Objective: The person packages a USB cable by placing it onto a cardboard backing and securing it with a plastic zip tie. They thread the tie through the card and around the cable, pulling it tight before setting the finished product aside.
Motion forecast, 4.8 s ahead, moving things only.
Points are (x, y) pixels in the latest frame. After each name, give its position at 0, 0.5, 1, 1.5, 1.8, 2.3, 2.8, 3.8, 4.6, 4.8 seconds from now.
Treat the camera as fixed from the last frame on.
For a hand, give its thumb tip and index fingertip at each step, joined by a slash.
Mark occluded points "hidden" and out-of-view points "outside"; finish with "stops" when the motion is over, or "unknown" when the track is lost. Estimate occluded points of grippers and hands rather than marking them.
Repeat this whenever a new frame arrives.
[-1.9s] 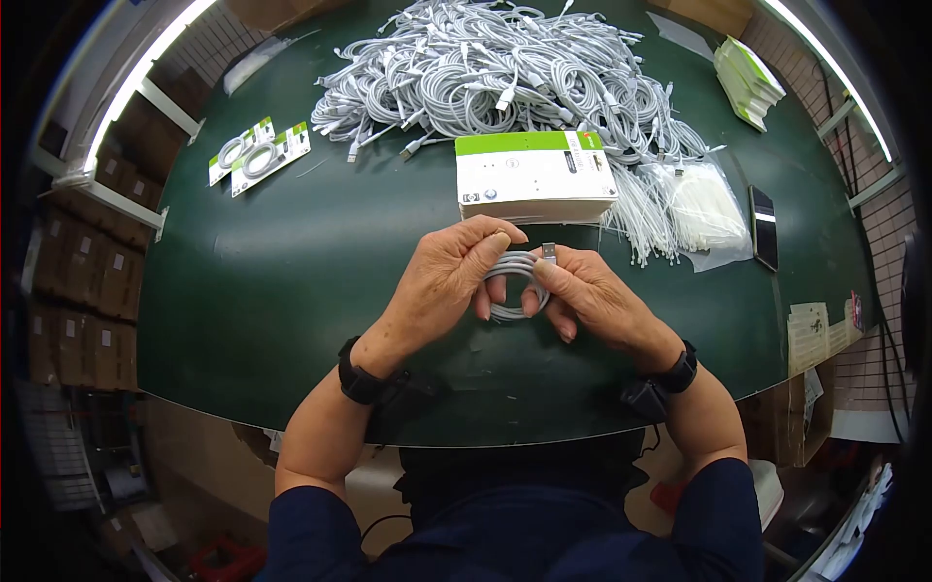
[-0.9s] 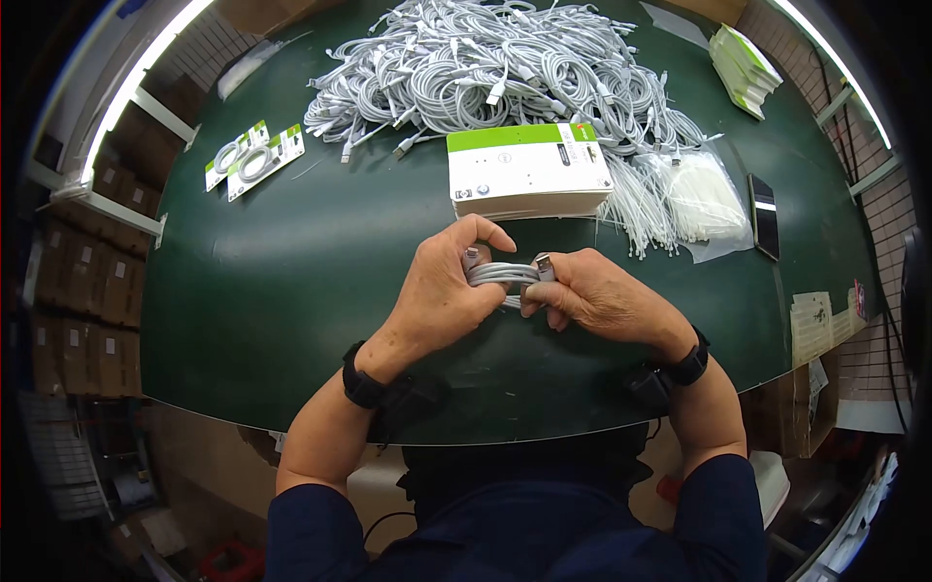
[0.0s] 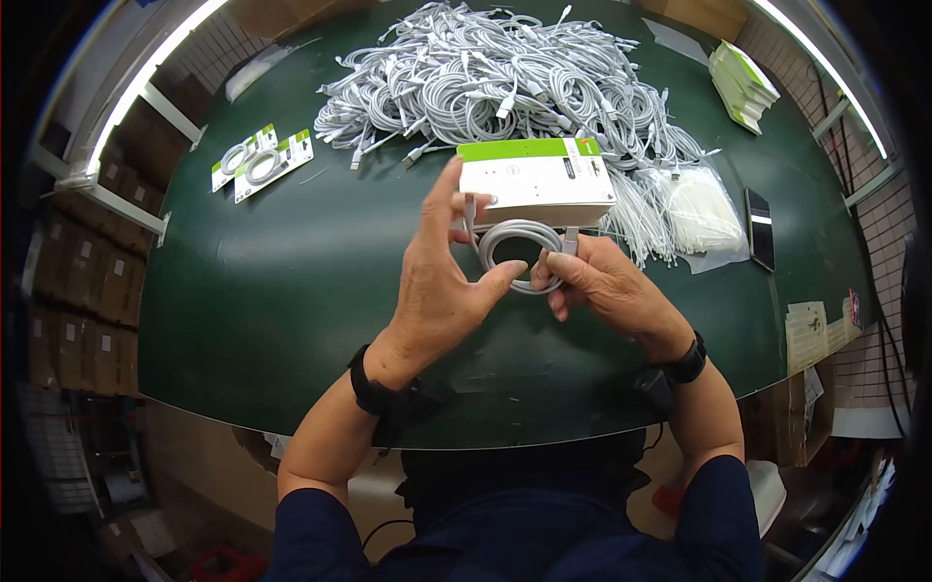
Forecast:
coiled white USB cable: (520, 256) (556, 221) (552, 229) (545, 242) (555, 255) (552, 258) (557, 258) (552, 289) (572, 262) (592, 237)
left hand: (513, 263)/(459, 156) (559, 287)/(605, 239) (557, 284)/(580, 273) (548, 295)/(576, 289) (545, 302)/(574, 300) (535, 298)/(565, 295) (542, 312)/(562, 305) (552, 309)/(556, 293) (558, 320)/(576, 313) (574, 294)/(595, 280)
right hand: (548, 253)/(539, 286) (596, 222)/(565, 238) (598, 238)/(574, 186) (558, 290)/(559, 265) (562, 281)/(580, 272) (578, 309)/(565, 273) (584, 304)/(575, 277) (563, 320)/(594, 305) (589, 321)/(589, 302) (603, 295)/(611, 272)

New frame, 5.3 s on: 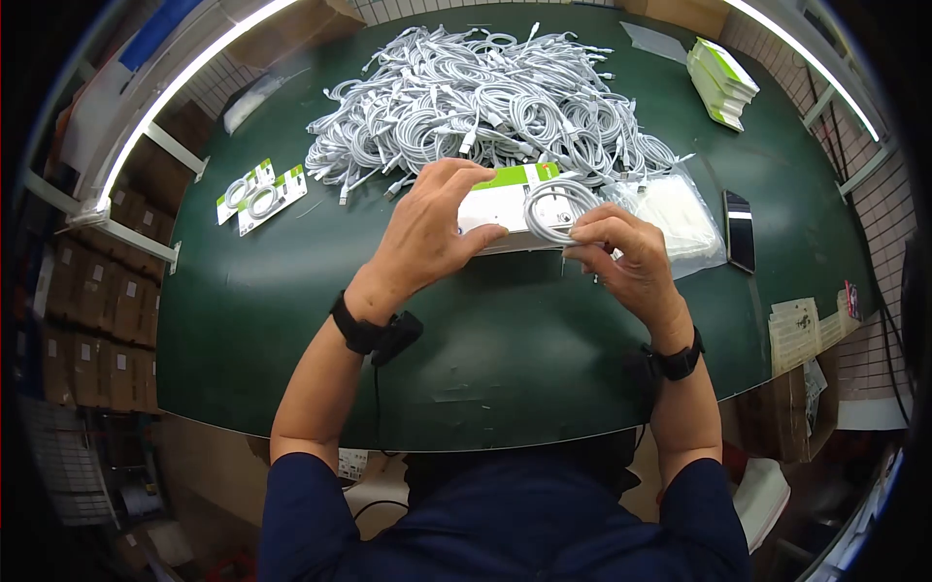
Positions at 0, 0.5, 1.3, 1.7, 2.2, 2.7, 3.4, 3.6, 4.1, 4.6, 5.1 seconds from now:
coiled white USB cable: (562, 211) (587, 191) (634, 177) (520, 244) (511, 248) (486, 279) (485, 259) (479, 257) (486, 280) (485, 270) (483, 260)
green and white backing card: (510, 199) (505, 201) (498, 190) (501, 296) (488, 296) (479, 303) (477, 268) (474, 265) (479, 280) (488, 311) (480, 273)
left hand: (495, 232)/(493, 175) (496, 252)/(497, 179) (465, 202)/(477, 188) (497, 302)/(498, 292) (500, 342)/(498, 324) (467, 323)/(484, 314) (480, 300)/(493, 284) (484, 287)/(492, 283) (479, 261)/(485, 248) (478, 273)/(484, 263) (471, 299)/(473, 271)
right hand: (570, 254)/(576, 239) (590, 229)/(600, 221) (630, 207)/(643, 195) (532, 282)/(537, 268) (521, 287)/(525, 273) (507, 319)/(508, 307) (507, 305)/(503, 289) (497, 302)/(497, 286) (492, 305)/(493, 287) (489, 314)/(489, 300) (499, 311)/(491, 289)

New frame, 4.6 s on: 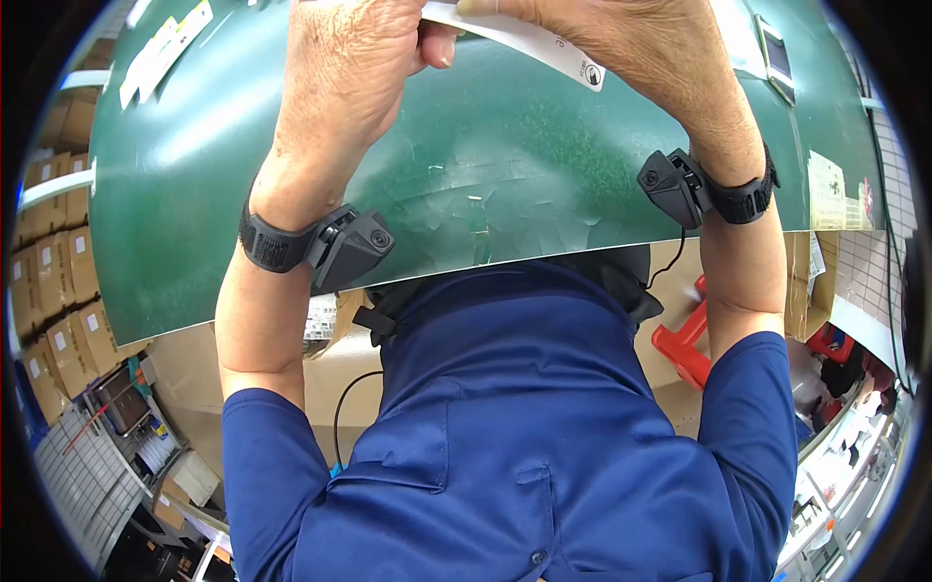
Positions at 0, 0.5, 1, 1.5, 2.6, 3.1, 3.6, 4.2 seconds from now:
green and white backing card: (473, 15) outside outside outside outside outside outside outside
left hand: outside (439, 14)/outside outside outside outside outside outside outside
right hand: (479, 7)/outside (495, 6)/outside outside (485, 0)/outside (602, 2)/outside outside outside outside

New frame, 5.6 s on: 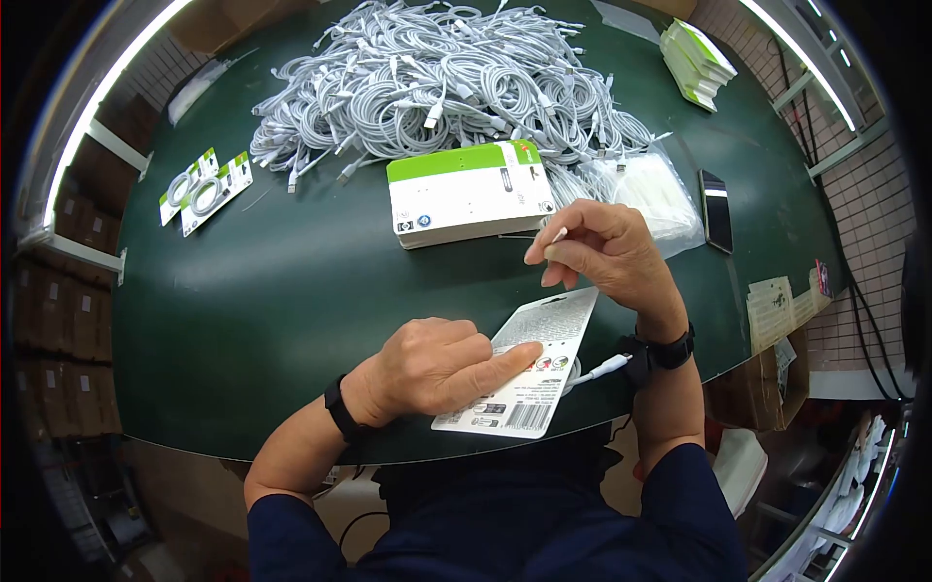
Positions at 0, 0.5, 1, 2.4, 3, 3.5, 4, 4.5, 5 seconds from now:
coiled white USB cable: (574, 378) (592, 391) (605, 413) (606, 404) (486, 215) (485, 184) (491, 189) (488, 187) (505, 197)
green and white backing card: (521, 364) (527, 376) (531, 400) (530, 393) (480, 202) (488, 181) (489, 185) (482, 182) (495, 189)
white plastic zip tie: (550, 247) (560, 231) (561, 314) (518, 328) (478, 291) (488, 257) (492, 259) (488, 285) (493, 304)
left hand: (499, 368)/(536, 342) (499, 379)/(540, 355) (509, 399)/(549, 381) (506, 391)/(538, 367) (464, 223)/(466, 217) (468, 193)/(467, 181) (477, 206)/(476, 191) (477, 202)/(476, 195) (491, 222)/(495, 186)
right hand: (548, 252)/(546, 249) (554, 242)/(549, 239) (533, 341)/(539, 319) (523, 327)/(519, 311) (538, 272)/(554, 267) (519, 263)/(499, 247) (507, 256)/(500, 247) (490, 307)/(487, 305) (498, 285)/(488, 278)

